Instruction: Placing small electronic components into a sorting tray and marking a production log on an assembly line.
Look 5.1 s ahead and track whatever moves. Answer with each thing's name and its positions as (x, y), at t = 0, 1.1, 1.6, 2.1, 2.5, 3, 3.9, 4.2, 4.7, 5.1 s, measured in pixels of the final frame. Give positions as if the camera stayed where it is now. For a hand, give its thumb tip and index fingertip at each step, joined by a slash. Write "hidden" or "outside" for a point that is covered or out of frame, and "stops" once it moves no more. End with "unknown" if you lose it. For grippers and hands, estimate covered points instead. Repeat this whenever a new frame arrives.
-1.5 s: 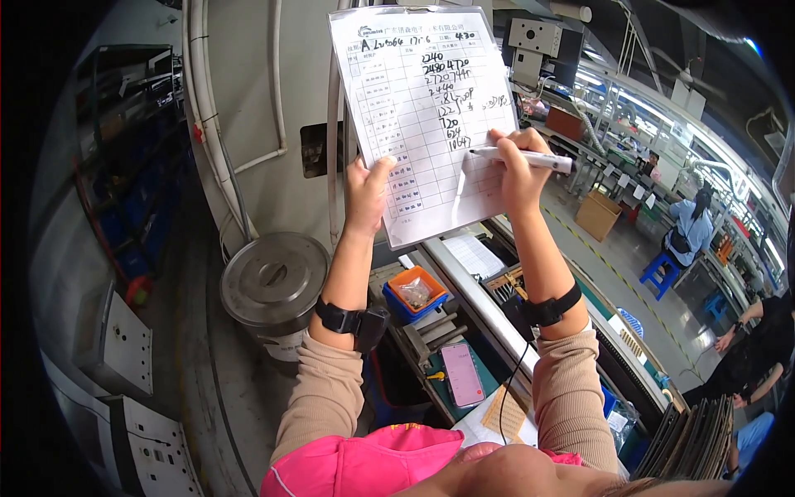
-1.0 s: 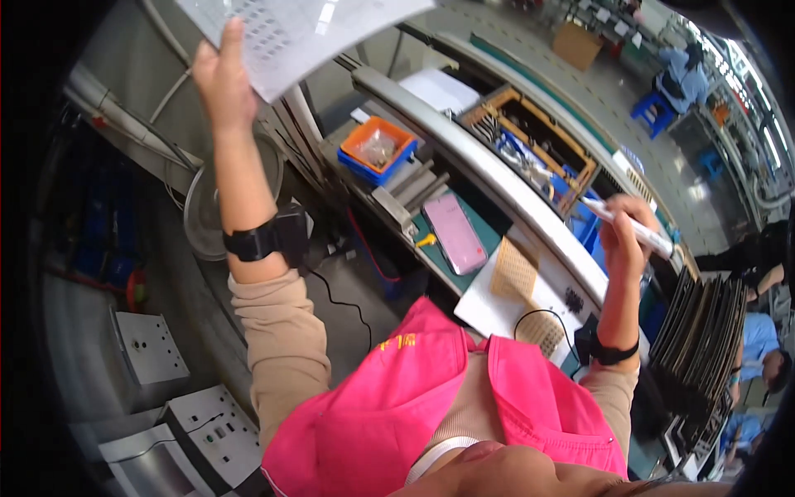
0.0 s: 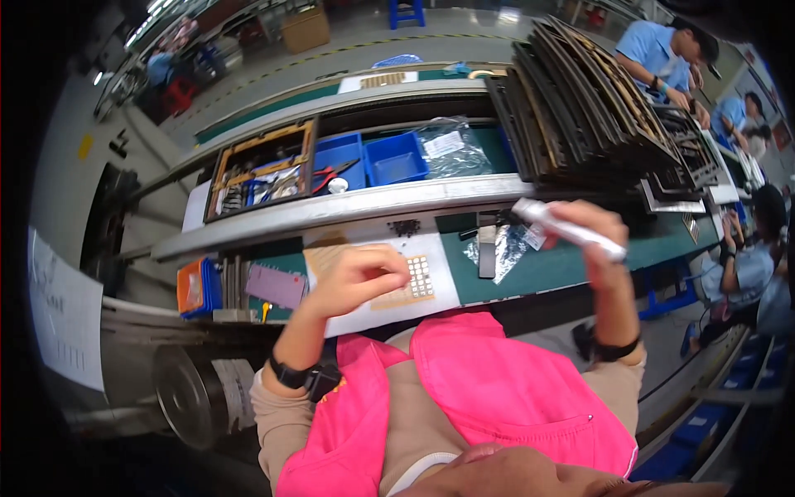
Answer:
white marker pen: (569, 230) (536, 279) (480, 322) (479, 316) (485, 306) (486, 260) (476, 247) stops
black marker cap: hidden (450, 247) (408, 282) (418, 301) (441, 311) hidden hidden hidden hidden hidden
left hand: (402, 281)/(403, 279) (440, 246)/(448, 225) (395, 283)/(397, 263) (424, 307)/(431, 263) (437, 315)/(452, 287) (452, 297)/(462, 263) (395, 260)/(392, 249) (392, 267)/(392, 263) (380, 278)/(379, 272) (383, 282)/(381, 276)
right hand: (593, 250)/(552, 210) (549, 293)/(538, 269) (481, 332)/(473, 315) (478, 319)/(474, 309) (466, 309)/(468, 308) (465, 261)/(473, 268) (412, 255)/(410, 253) (410, 253)/(414, 252) (425, 254)/(425, 251) (419, 270)/(416, 266)

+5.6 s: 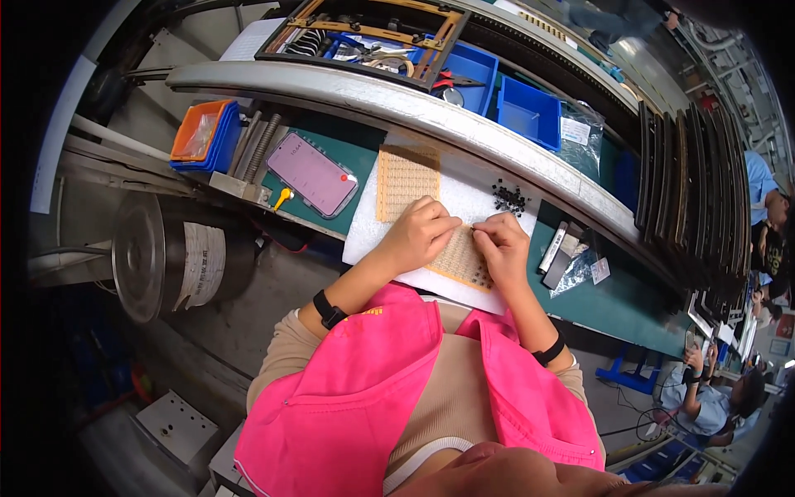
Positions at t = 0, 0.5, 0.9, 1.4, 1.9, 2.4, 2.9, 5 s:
left hand: (451, 231)/(456, 225) (470, 220)/(471, 213) (447, 218)/(449, 213) (450, 222)/(452, 215) (449, 222)/(453, 215) (447, 222)/(452, 216) (450, 227)/(454, 223) (448, 226)/(448, 222)
right hand: (477, 234)/(477, 227) (492, 225)/(492, 223) (481, 229)/(484, 225) (470, 235)/(474, 233) (471, 233)/(476, 233) (472, 234)/(473, 230) (477, 240)/(476, 229) unknown

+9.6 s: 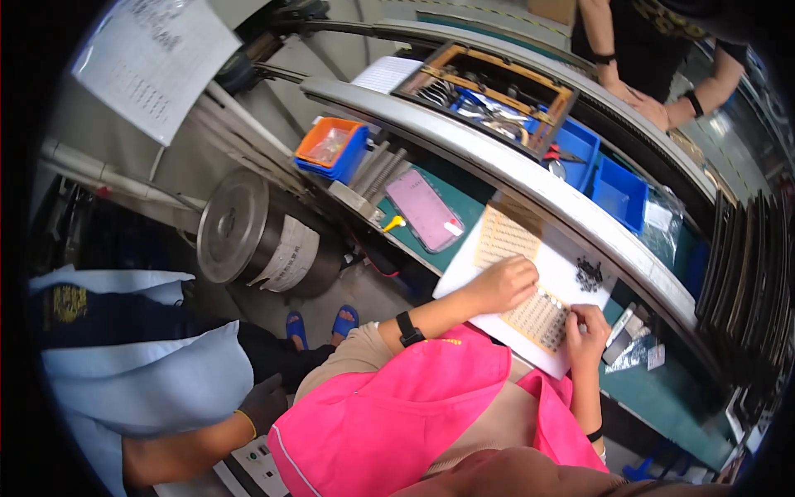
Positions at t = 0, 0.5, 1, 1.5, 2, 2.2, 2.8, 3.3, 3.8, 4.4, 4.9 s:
left hand: (532, 291)/(531, 284) (525, 293)/(529, 288) (535, 298)/(539, 293) (536, 299)/(541, 293) (537, 299)/(543, 293) (537, 300)/(543, 293) (537, 299)/(541, 293) (537, 299)/(541, 292) (533, 304)/(539, 293) (541, 309)/(545, 300) (538, 322)/(541, 309)
right hand: (574, 314)/(575, 311) (545, 327)/(544, 322) (563, 305)/(565, 300) (564, 303)/(566, 299) (566, 302)/(567, 297) (566, 302)/(567, 298) (563, 302)/(564, 299) (564, 302)/(566, 298) (573, 302)/(574, 287) (563, 321)/(570, 308) (542, 291)/(537, 280)

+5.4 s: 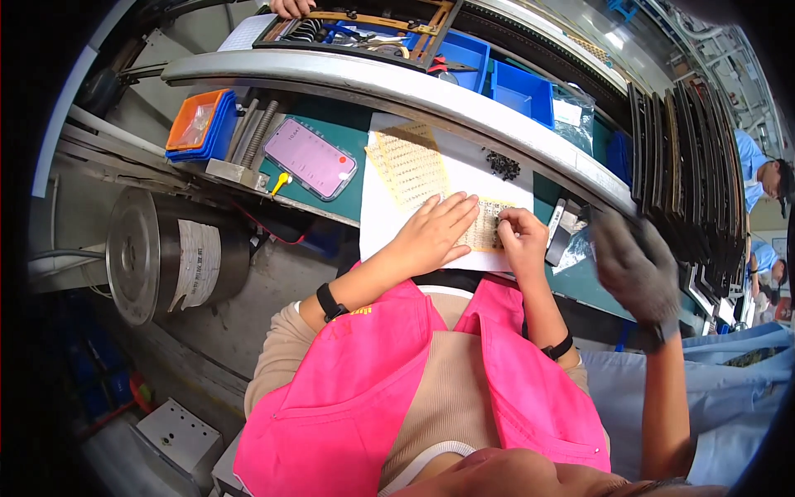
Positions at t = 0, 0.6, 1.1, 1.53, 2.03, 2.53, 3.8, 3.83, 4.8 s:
left hand: (469, 247)/(477, 208) (471, 247)/(474, 201) (462, 230)/(463, 197) (458, 226)/(460, 199) (458, 228)/(459, 201) (453, 227)/(457, 205) (444, 171)/(449, 168) (442, 172)/(448, 169) (439, 194)/(443, 192)
right hand: (503, 222)/(505, 210) (496, 209)/(496, 206) (484, 214)/(487, 208) (485, 216)/(486, 210) (485, 214)/(487, 211) (483, 224)/(480, 216) (484, 183)/(485, 179) stops

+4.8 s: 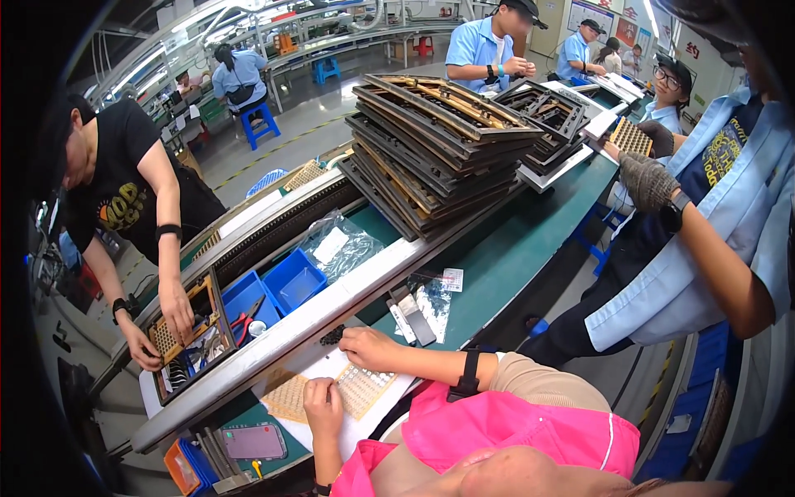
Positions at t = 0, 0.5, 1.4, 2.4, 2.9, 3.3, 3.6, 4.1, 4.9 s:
right hand: (349, 351)/(347, 348) (349, 351)/(346, 349) (357, 346)/(353, 342) (362, 372)/(356, 371) (361, 373)/(357, 371) (360, 375)/(361, 369) (361, 372)/(362, 368) (363, 371)/(363, 368) (353, 385)/(352, 380)

